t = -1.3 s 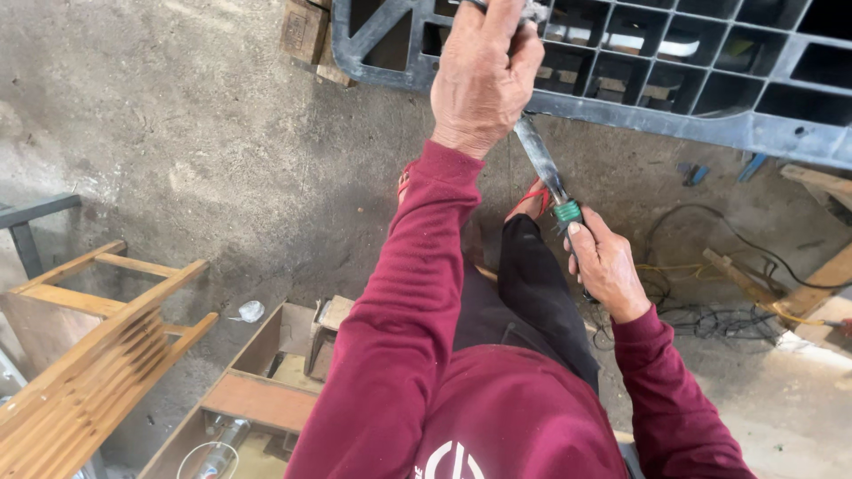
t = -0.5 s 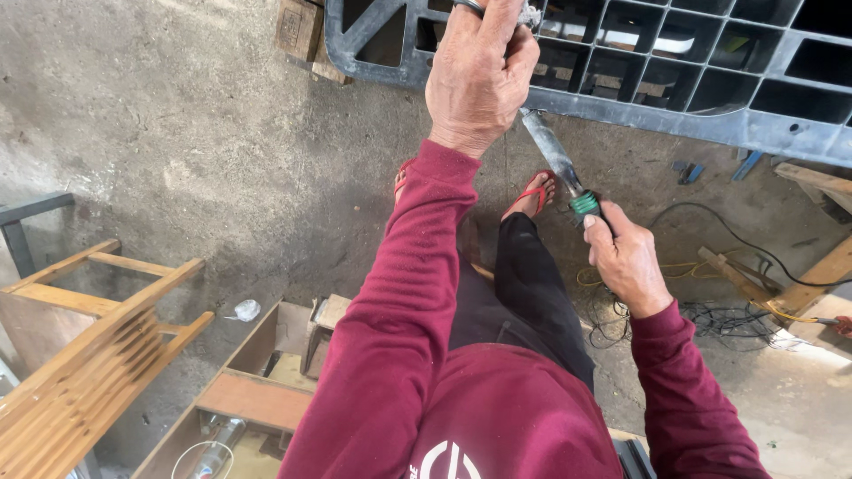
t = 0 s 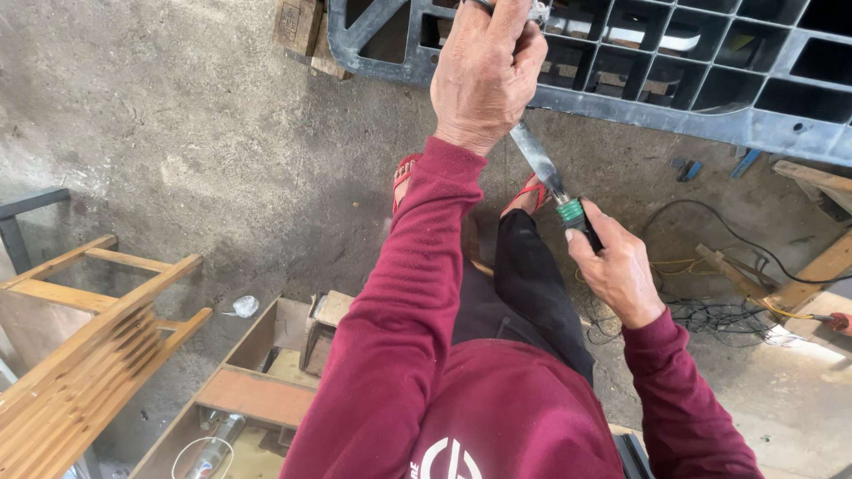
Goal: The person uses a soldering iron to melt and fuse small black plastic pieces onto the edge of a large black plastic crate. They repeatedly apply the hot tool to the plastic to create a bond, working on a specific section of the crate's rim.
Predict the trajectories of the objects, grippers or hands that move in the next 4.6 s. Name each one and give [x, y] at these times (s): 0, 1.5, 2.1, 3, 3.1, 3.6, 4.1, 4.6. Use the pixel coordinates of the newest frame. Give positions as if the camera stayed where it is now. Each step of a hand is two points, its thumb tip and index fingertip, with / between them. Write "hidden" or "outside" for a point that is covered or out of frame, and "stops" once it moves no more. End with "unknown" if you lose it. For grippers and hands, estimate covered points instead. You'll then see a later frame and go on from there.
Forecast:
right hand: [571, 235]/[581, 202] [587, 239]/[581, 210] [591, 225]/[582, 214] [583, 229]/[587, 203] stops

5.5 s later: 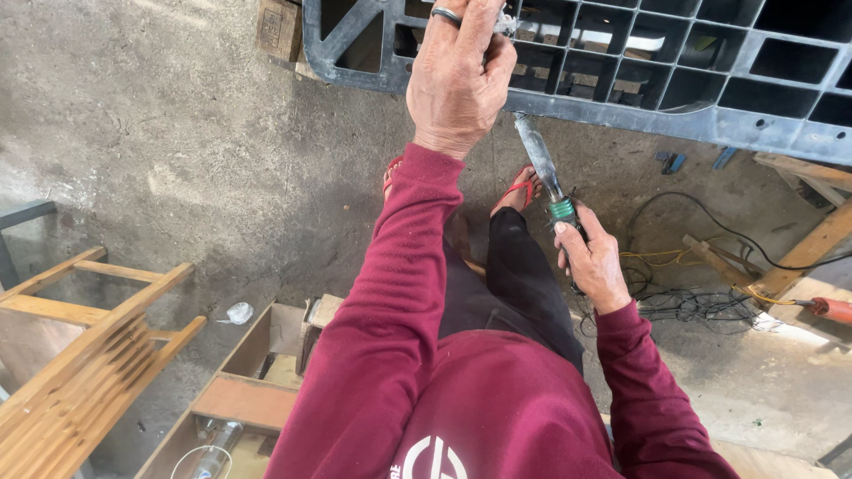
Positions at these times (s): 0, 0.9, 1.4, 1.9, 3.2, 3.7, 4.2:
soldering iron with green collar: [558, 197] [549, 210] [532, 207] [544, 208] [529, 205] [524, 212] [534, 213]
bunch of grey plastic scraps: [505, 23] [531, 27] [563, 42] [551, 43] [560, 53] [566, 57] [490, 141]
left hand: [499, 24]/outside [529, 24]/outside [558, 35]/outside [546, 41]/outside [557, 48]/outside [561, 54]/outside [500, 147]/[505, 130]
right hand: [561, 227]/[563, 201] [544, 241]/[550, 215] [528, 237]/[532, 212] [543, 238]/[548, 214] [528, 239]/[532, 213] [518, 241]/[526, 216] [524, 242]/[529, 220]

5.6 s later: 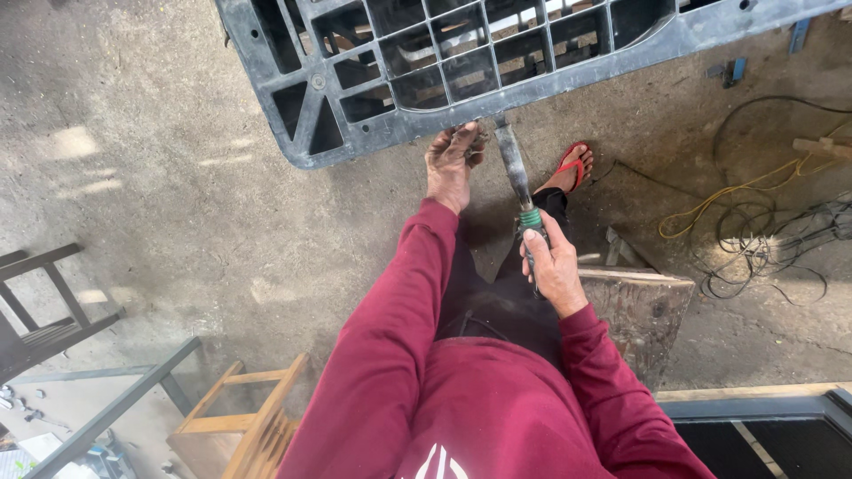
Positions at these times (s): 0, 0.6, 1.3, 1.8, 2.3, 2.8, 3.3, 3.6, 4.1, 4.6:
bunch of grey plastic scraps: [471, 142] [471, 147] [465, 144] [464, 145] [460, 148] [459, 148] [443, 151] [438, 178] [442, 170] [445, 170]
left hand: [474, 123]/[470, 127] [471, 125]/[469, 131] [472, 127]/[468, 123] [469, 130]/[467, 124] [468, 133]/[463, 126] [468, 133]/[462, 126] [448, 150]/[440, 130] [444, 181]/[432, 153] [451, 175]/[438, 158] [453, 173]/[442, 158]

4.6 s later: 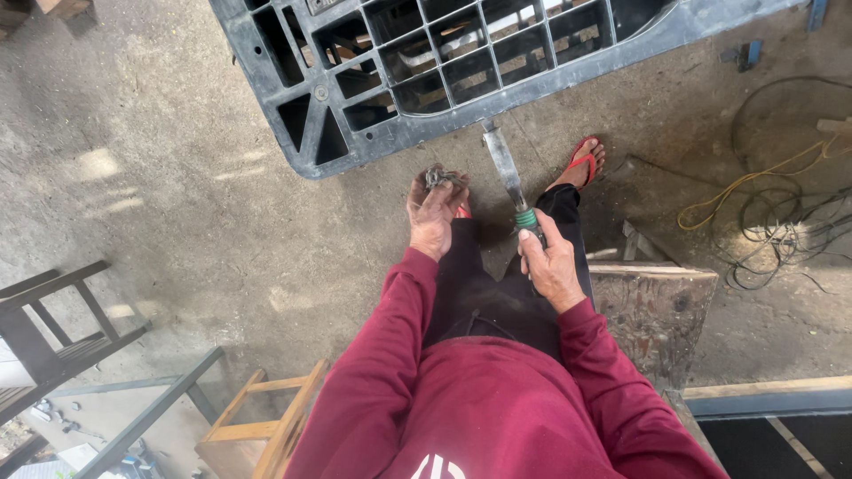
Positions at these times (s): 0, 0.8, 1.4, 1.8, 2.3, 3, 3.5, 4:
soldering iron with green collar: [520, 206] [524, 207] [526, 205] [522, 202] [526, 203] [560, 200] [559, 203] [557, 207]
left hand: [449, 181]/[439, 166] [452, 181]/[439, 162] [450, 181]/[438, 160] [453, 176]/[440, 150] [462, 166]/[444, 141] [484, 114]/[485, 91] [493, 114]/[489, 96] [486, 106]/[480, 92]
right hand: [523, 234]/[525, 211] [525, 235]/[524, 213] [526, 233]/[529, 210] [526, 231]/[522, 209] [530, 230]/[528, 209] [562, 238]/[561, 218] [562, 238]/[559, 220] [560, 241]/[557, 224]

